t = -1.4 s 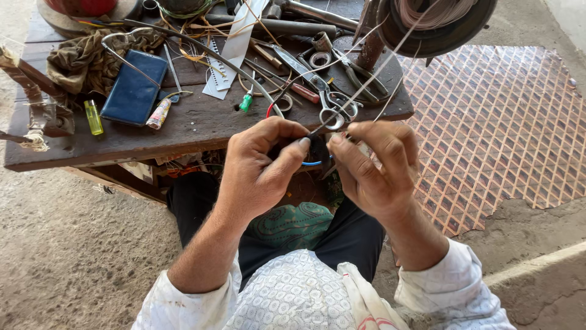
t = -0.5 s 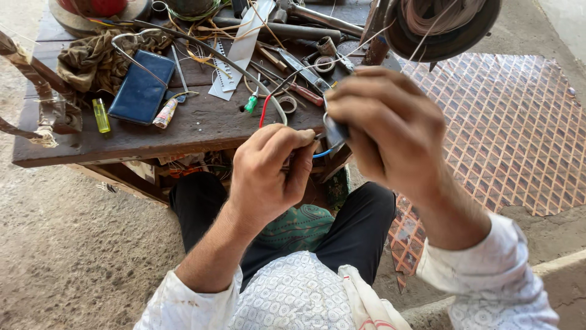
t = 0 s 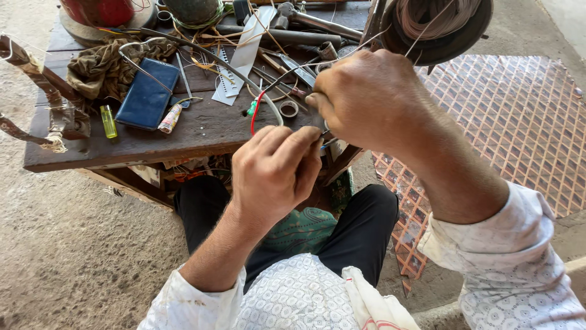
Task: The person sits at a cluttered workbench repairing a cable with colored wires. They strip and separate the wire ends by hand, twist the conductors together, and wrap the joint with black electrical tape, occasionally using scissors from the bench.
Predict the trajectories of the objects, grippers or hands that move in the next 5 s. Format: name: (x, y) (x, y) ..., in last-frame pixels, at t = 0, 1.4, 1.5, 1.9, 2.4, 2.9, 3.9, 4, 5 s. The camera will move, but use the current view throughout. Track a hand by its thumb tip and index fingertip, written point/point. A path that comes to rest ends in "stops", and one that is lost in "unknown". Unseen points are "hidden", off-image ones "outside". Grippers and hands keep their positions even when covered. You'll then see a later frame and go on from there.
grey cable with red, yellow and blue wires: (278, 119) (268, 103) (268, 106) (268, 117) (272, 107) (274, 105) (269, 97) stops
black tape strip: hidden (334, 155) (352, 148) (312, 114) (319, 135) (319, 114) (325, 125) (325, 125) (337, 129)
left hand: (315, 143)/(315, 130) (309, 141)/(305, 136) (312, 139)/(307, 135) (311, 137)/(306, 132) (317, 143)/(318, 132) (312, 143)/(311, 131) (310, 131)/(318, 123) (314, 132)/(319, 126) (325, 130)/(329, 121)
right hand: (317, 99)/(333, 96) (336, 167)/(332, 162) (355, 166)/(353, 145) (301, 95)/(310, 81) (308, 106)/(301, 78) (313, 100)/(314, 86) (331, 142)/(327, 124) (333, 145)/(328, 128) (347, 92)/(319, 66)

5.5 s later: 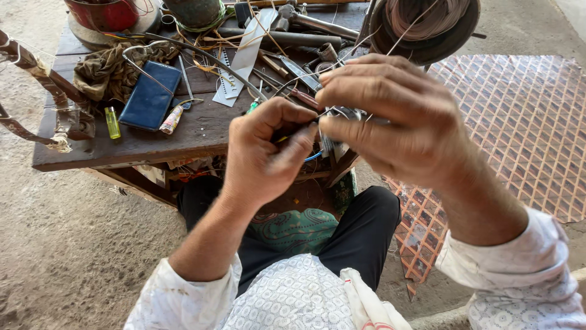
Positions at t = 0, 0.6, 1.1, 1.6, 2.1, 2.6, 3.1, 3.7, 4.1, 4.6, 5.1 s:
grey cable with red, yellow and blue wires: (265, 98) (266, 101) (264, 98) (266, 104) (264, 96) (271, 108) (263, 95) (271, 106) (266, 99) (269, 102) (259, 88)
black tape strip: (322, 119) (319, 117) (325, 122) (322, 98) (329, 126) (329, 96) (336, 126) (328, 95) (333, 115) (343, 120) hidden
left hand: (312, 128)/(312, 121) (314, 126)/(312, 115) (316, 125)/(322, 117) (316, 122)/(316, 106) (318, 124)/(329, 115) (327, 120)/(327, 101) (319, 121)/(328, 109) (326, 115)/(326, 100) (329, 125)/(338, 113) (337, 119)/(349, 107) (333, 99)/(337, 96)
right hand: (325, 135)/(322, 123) (336, 123)/(311, 81) (337, 135)/(335, 120) (316, 87)/(318, 76) (335, 136)/(333, 119) (329, 82)/(333, 78) (332, 126)/(328, 108) (322, 84)/(333, 75) (369, 93)/(375, 84) (345, 128)/(341, 130) (334, 259)/(328, 254)

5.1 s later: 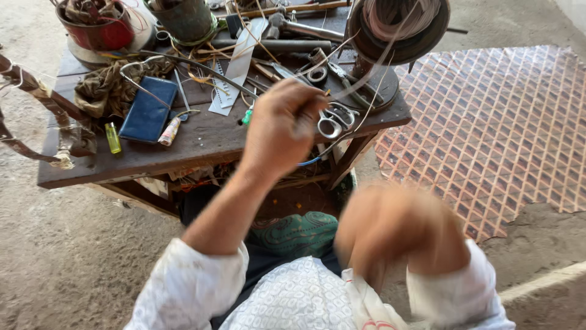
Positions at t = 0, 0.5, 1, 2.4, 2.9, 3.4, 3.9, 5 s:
grey cable with red, yellow and blue wires: (253, 95) (264, 111) (284, 139) stops
black tape strip: hidden hidden hidden hidden hidden hidden (332, 132) (342, 224)
yellow tape backing: hidden hidden hidden hidden hidden hidden (329, 132) (346, 226)
left hand: (323, 101)/(327, 98) (333, 114)/(328, 103) (314, 143)/(307, 108) (220, 111)/(215, 93) (225, 130)/(225, 121) (213, 125)/(209, 116) (194, 127)/(200, 135) (336, 237)/(333, 218)
right hand: (331, 257)/(325, 253) (355, 211)/(345, 208) (374, 168)/(361, 158) (338, 94)/(334, 87) (331, 94)/(321, 88) (322, 82)/(319, 87) (354, 125)/(353, 125) (358, 233)/(346, 225)

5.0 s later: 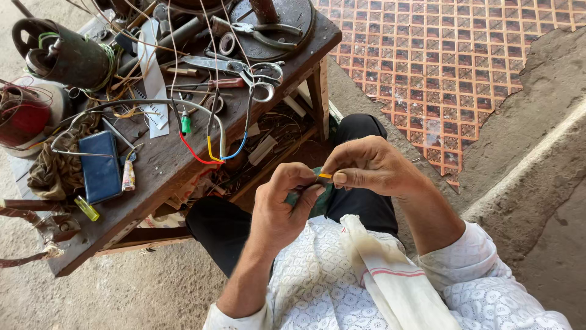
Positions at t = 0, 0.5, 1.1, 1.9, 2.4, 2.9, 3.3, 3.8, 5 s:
black tape strip: (320, 175) (308, 164) (312, 162) (315, 161) (299, 179) (201, 190) (261, 185) (290, 175) (264, 125)
yellow tape backing: (325, 175) (324, 165) (312, 174) (316, 180) (315, 176) (335, 140) hidden hidden hidden
left hand: (321, 189)/(309, 175) (313, 178)/(305, 173) (311, 183)/(309, 172) (313, 187)/(308, 179) (289, 182)/(283, 181) (180, 202)/(186, 201) (242, 197)/(249, 193) (266, 197)/(272, 194) (258, 155)/(222, 134)
right hand: (339, 175)/(327, 173) (330, 166)/(325, 166) (322, 177)/(317, 179) (323, 184)/(321, 180) (330, 172)/(327, 172) (339, 143)/(339, 137) (306, 186)/(288, 192) (310, 160)/(301, 154) (277, 115)/(261, 118)

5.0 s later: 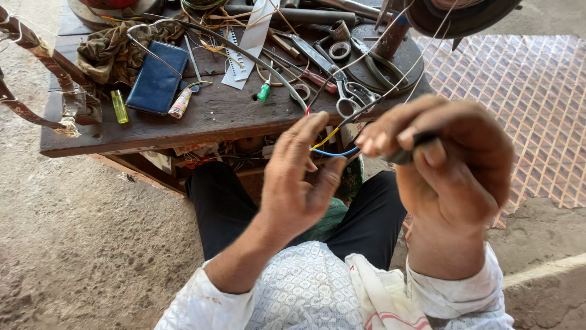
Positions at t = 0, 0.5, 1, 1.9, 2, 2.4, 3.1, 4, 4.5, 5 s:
grey cable with red, yellow and blue wires: (303, 106) (301, 96) (298, 112) (291, 107) (292, 107) (294, 108) (297, 106) (277, 88) (272, 80) (265, 75)
black tape strip: (410, 148) (377, 95) (346, 108) (321, 127) (321, 126) (316, 127) (329, 129) (313, 126) (306, 124) (326, 136)
left hand: (337, 162)/(323, 124) (332, 124)/(330, 97) (310, 134)/(315, 100) (310, 138)/(315, 123) (311, 138)/(315, 122) (308, 133)/(313, 125) (309, 132)/(305, 126) (298, 122)/(306, 111) (296, 119)/(304, 115) (294, 114)/(295, 109)
right hand: (434, 148)/(412, 141) (393, 97)/(381, 100) (350, 118)/(344, 120) (324, 129)/(319, 132) (324, 129)/(318, 133) (323, 132)/(316, 135) (344, 140)/(333, 131) (346, 98)/(360, 97) (305, 124)/(347, 107) (332, 138)/(321, 125)

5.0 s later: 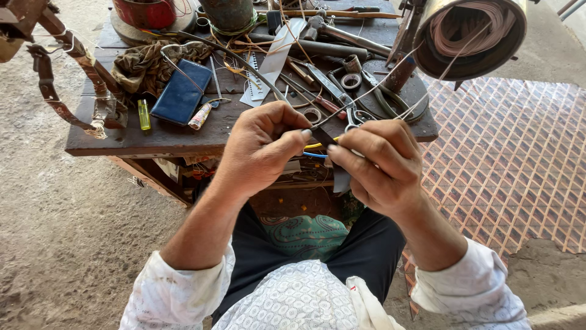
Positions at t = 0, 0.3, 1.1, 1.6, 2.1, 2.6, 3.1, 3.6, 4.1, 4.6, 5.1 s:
grey cable with red, yellow and blue wires: (281, 97) (295, 113) (283, 99) (277, 91) (288, 107) (279, 93) (275, 89) (278, 96) (280, 95) (268, 82) (285, 98)
black tape strip: (333, 156) (355, 152) (324, 133) (325, 125) (310, 92) (323, 128) (328, 133) (346, 110) (315, 73) (323, 116) (316, 85)
left hand: (305, 134)/(306, 130) (313, 144)/(312, 142) (317, 132)/(322, 126) (305, 123)/(315, 118) (308, 135)/(306, 134) (310, 127)/(313, 119) (315, 123)/(323, 116) (316, 129)/(315, 121) (316, 118)/(315, 103) (311, 114)/(321, 106) (315, 119)/(315, 112)
right hand: (339, 159)/(330, 145) (338, 123)/(349, 115) (338, 119)/(310, 69) (317, 139)/(314, 126) (319, 80)/(314, 69) (334, 113)/(299, 60) (328, 137)/(325, 109) (356, 84)/(346, 76) (319, 75)/(322, 62) (328, 118)/(334, 79) (322, 75)/(322, 63)

